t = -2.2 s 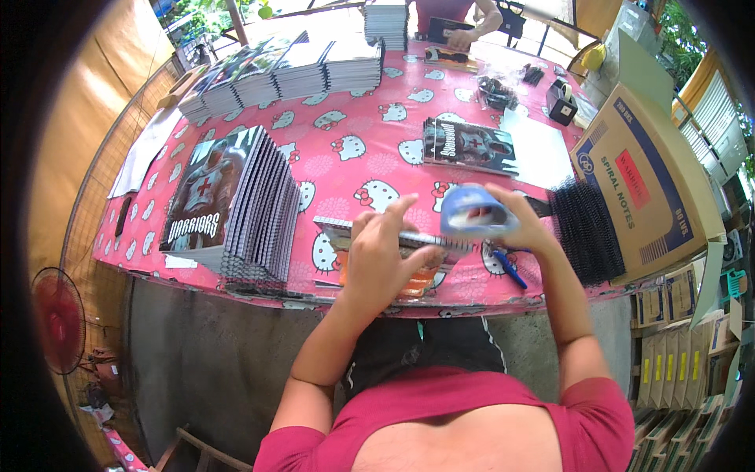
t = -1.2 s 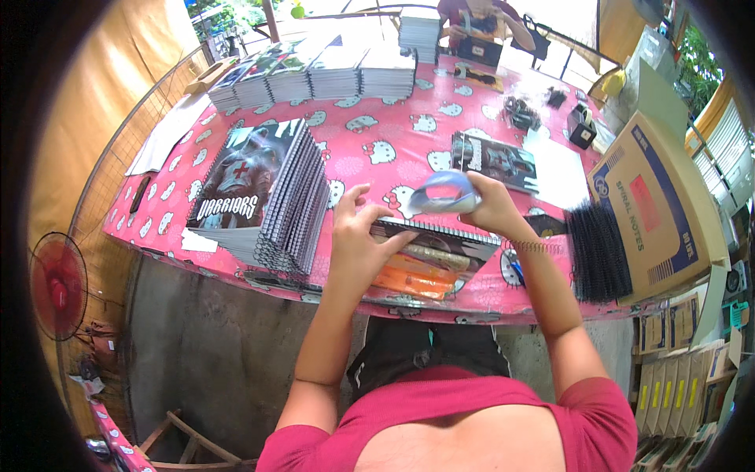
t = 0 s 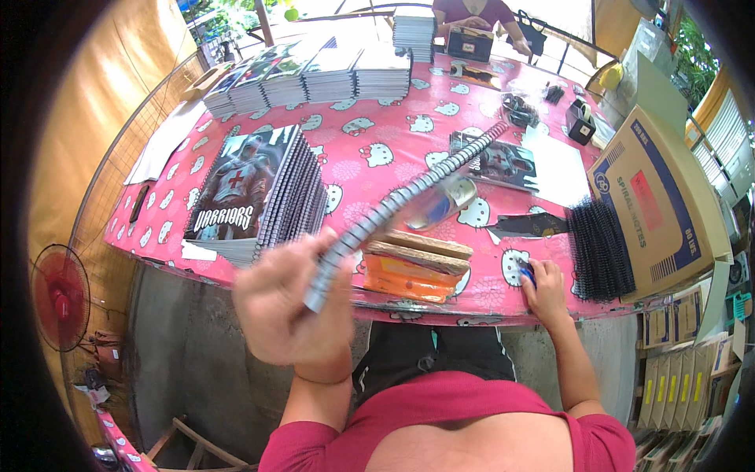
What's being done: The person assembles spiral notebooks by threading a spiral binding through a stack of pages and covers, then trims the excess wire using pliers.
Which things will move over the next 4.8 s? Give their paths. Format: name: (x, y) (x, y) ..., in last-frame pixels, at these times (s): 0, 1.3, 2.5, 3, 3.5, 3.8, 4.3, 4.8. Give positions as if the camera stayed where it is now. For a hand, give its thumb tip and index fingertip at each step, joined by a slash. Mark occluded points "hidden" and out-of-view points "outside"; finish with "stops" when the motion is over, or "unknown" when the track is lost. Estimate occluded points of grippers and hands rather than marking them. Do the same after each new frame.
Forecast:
Warriors notebook: (401, 206) (367, 211) (234, 183) stops
Warriors notebook: (498, 163) (498, 163) (494, 160) (459, 208) (417, 247) (420, 247) (412, 246) (413, 253)
black spiral coil: (401, 197) (363, 195) (269, 184) (269, 184) hidden hidden hidden hidden
black spiral coil: hidden hidden hidden hidden hidden (585, 227) (544, 231) (523, 260)
left hand: (373, 247)/(337, 250) (358, 261)/(320, 236) (356, 275)/(329, 228) (395, 213)/(387, 191) (392, 261)/(346, 222) (383, 243)/(316, 200) (467, 260)/(462, 219) (467, 259)/(461, 245)
right hand: (522, 280)/(529, 259) (436, 208)/(411, 181) (521, 174)/(537, 174) (501, 240)/(504, 221) (442, 295)/(466, 255) (590, 211)/(603, 209) (542, 236)/(534, 224) (506, 260)/(501, 251)

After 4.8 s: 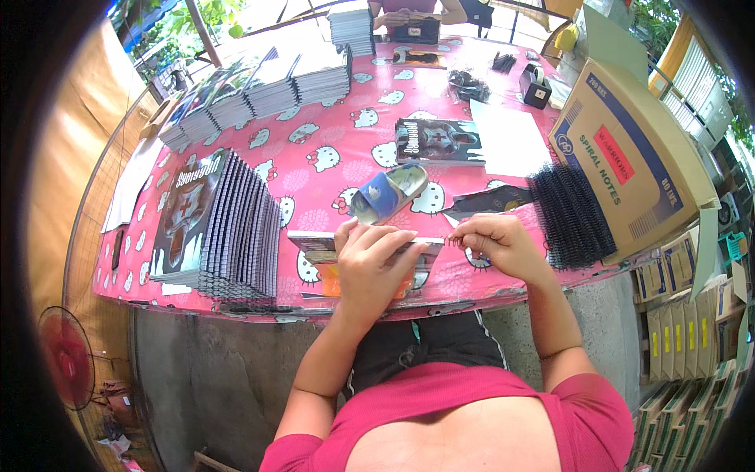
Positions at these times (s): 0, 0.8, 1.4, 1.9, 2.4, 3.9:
blue slide sandal: (388, 194) (385, 189) (452, 188) (443, 180) (433, 179) (377, 208)
Warriors notebook: (366, 253) (374, 248) (377, 241) (379, 245) (386, 247) (362, 246)
black spiral coil: (478, 242) (471, 246) (464, 226) (447, 232) (416, 238) (349, 235)
left hand: (417, 250)/(408, 237) (421, 249)/(405, 230) (404, 241)/(380, 225) (376, 242)/(350, 231) (359, 244)/(331, 230) (314, 244)/(306, 223)
right hand: (461, 244)/(455, 236) (412, 205)/(406, 180) (452, 208)/(454, 184) (440, 211)/(429, 181) (422, 217)/(405, 187) (374, 218)/(380, 206)

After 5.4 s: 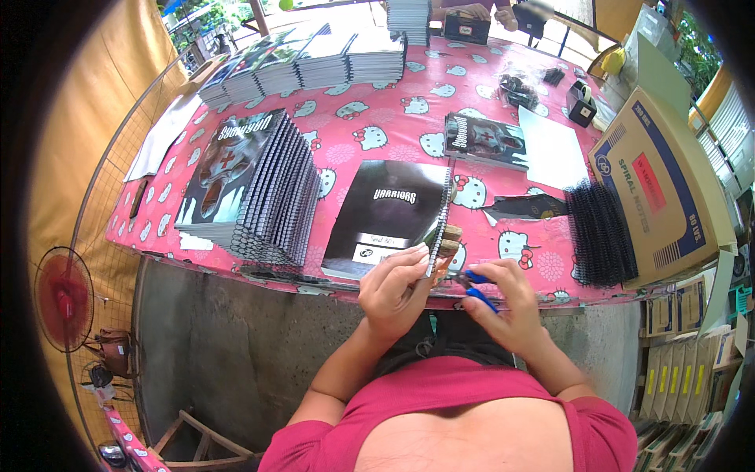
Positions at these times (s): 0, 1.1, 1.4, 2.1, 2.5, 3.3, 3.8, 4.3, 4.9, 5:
blue-handled pliers: (474, 287) (521, 260) stops
Warriors notebook: (387, 218) (230, 165) stops
Warriors notebook: (486, 140) (486, 139) (496, 137) (417, 228) (412, 225) (411, 229) stops
black spiral coil: (442, 222) (198, 164) (198, 164) hidden hidden hidden hidden hidden hidden hidden
black spiral coil: hidden hidden hidden hidden (562, 211) (537, 219) (516, 246) (514, 241) (507, 242) (507, 241)
left hand: (436, 266)/(426, 264) (171, 199)/(168, 209) (163, 205)/(152, 211) (380, 222)/(349, 175) (379, 225)/(318, 182) (471, 236)/(464, 224) (470, 242)/(462, 230) (472, 240)/(463, 226) (466, 241)/(460, 227) (465, 241)/(460, 228)
right hand: (466, 297)/(475, 265) (511, 149)/(526, 156) (531, 145)/(548, 140) (455, 269)/(469, 234) (552, 201)/(558, 198) (535, 218)/(535, 200) (500, 246)/(500, 226) (497, 243)/(499, 227) (486, 241)/(492, 229) (485, 239)/(490, 228)

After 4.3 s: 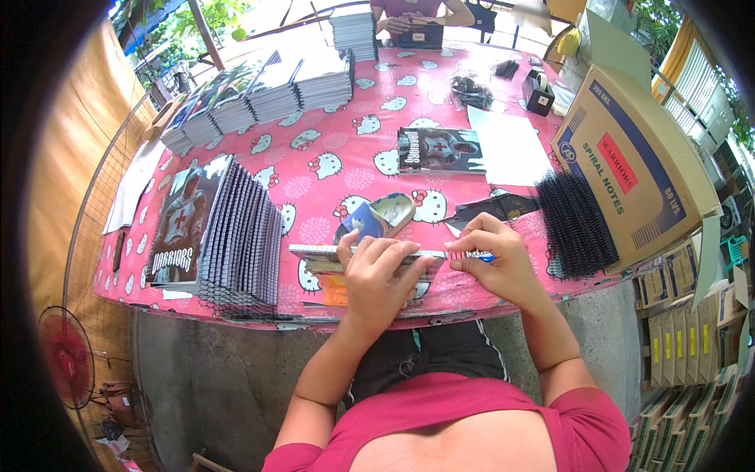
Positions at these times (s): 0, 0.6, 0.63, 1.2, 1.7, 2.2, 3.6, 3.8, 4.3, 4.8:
blue slide sandal: (375, 218) (375, 218) (375, 218) (385, 191) (440, 199) (431, 192) (369, 203) stops
blue-handled pliers: (484, 256) (484, 256) (484, 256) (484, 256) (484, 256) (484, 256) (495, 264) (445, 309) (435, 333) (489, 266)
Warriors notebook: (367, 260) (368, 259) (367, 259) (366, 259) (377, 251) (383, 261) (327, 247) (341, 264) (351, 252) (328, 252)
black spiral coil: (472, 255) (464, 257) (463, 257) (453, 259) (450, 243) (417, 249) (309, 253) (393, 267) (404, 254) (375, 250)
left hand: (427, 261)/(416, 248) (421, 262)/(413, 250) (421, 263)/(413, 251) (419, 262)/(404, 248) (402, 260)/(380, 237) (359, 256)/(333, 240) (319, 294)/(294, 292) (394, 297)/(385, 289) (394, 293)/(392, 291) (392, 271)/(376, 262)
right hand: (454, 260)/(453, 243) (442, 260)/(446, 246) (440, 258)/(444, 246) (414, 213)/(408, 189) (453, 225)/(442, 198) (417, 226)/(396, 199) (489, 274)/(493, 254) (442, 311)/(446, 281) (426, 316)/(412, 313) (416, 265)/(408, 216)

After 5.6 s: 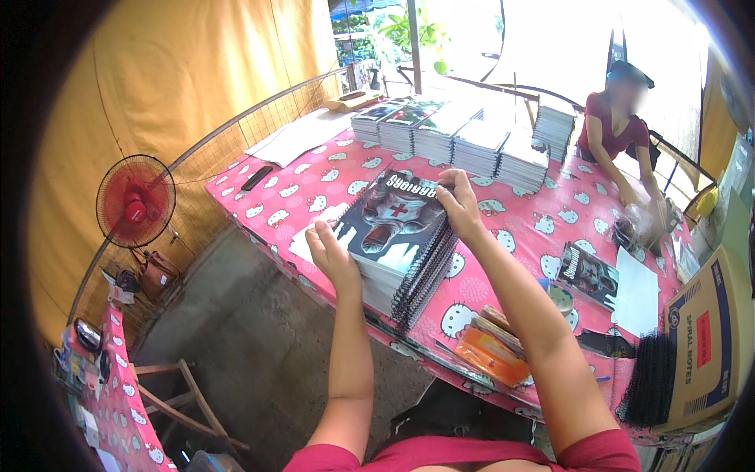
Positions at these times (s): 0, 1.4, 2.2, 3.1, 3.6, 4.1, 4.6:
blue slide sandal: (557, 300) (557, 300) (557, 300) (557, 300) (557, 300) (557, 300) (539, 296)
Warriors notebook: (589, 275) (602, 292) (505, 340) (520, 337) (517, 336) (520, 337) (516, 342)
black spiral coil: hidden hidden hidden (594, 370) (583, 367) (583, 367) (578, 371)
left hand: (310, 225)/(326, 223) (538, 317)/(522, 278) (495, 335)/(473, 293) (559, 359)/(559, 348) (553, 357)/(554, 344) (552, 357)/(554, 349) (551, 363)/(554, 350)
right hand: (435, 188)/(441, 172) (611, 333)/(628, 325) (511, 384)/(539, 356) (582, 366)/(585, 354) (570, 362)/(579, 352) (559, 365)/(572, 353) (560, 311)/(564, 291)

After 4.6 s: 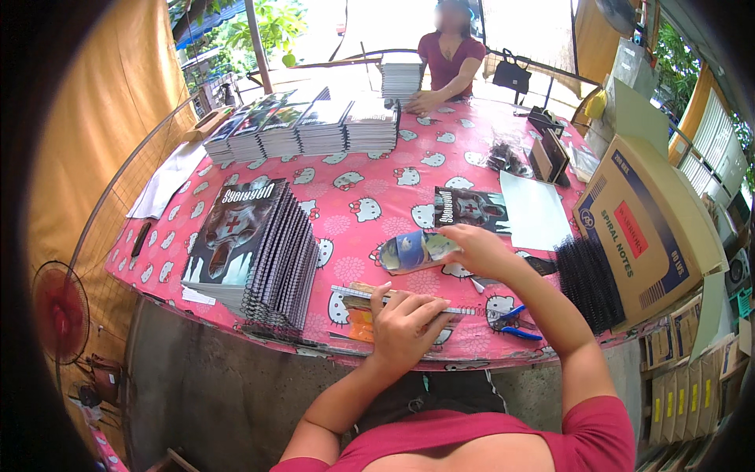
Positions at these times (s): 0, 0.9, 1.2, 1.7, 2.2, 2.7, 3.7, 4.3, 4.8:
blue slide sandal: (415, 250) (492, 272) (438, 259) (412, 244) (413, 249) (444, 264) stops
blue-handled pliers: (511, 324) (511, 324) (511, 324) (511, 324) (511, 324) (511, 324) (508, 323) (443, 347) (443, 345)
Warriors notebook: (399, 308) (408, 306) (412, 301) (405, 300) (411, 300) (395, 294) (362, 272) (378, 290) (377, 290)
black spiral coil: (484, 314) (480, 312) (453, 297) (421, 286) (410, 287) (388, 286) (341, 263) (428, 290) (426, 290)
left hand: (449, 316)/(445, 302) (419, 305)/(402, 290) (403, 300)/(385, 283) (363, 288)/(347, 266) (352, 286)/(345, 268) (357, 284)/(348, 263) (335, 284)/(304, 286) (418, 334)/(411, 330) (413, 334)/(407, 329)
right hand: (446, 257)/(444, 236) (470, 276)/(463, 251) (452, 279)/(444, 250) (424, 267)/(418, 246) (434, 270)/(433, 242) (425, 272)/(428, 260) (506, 335)/(510, 305) (437, 364)/(446, 332) (435, 361)/(443, 330)

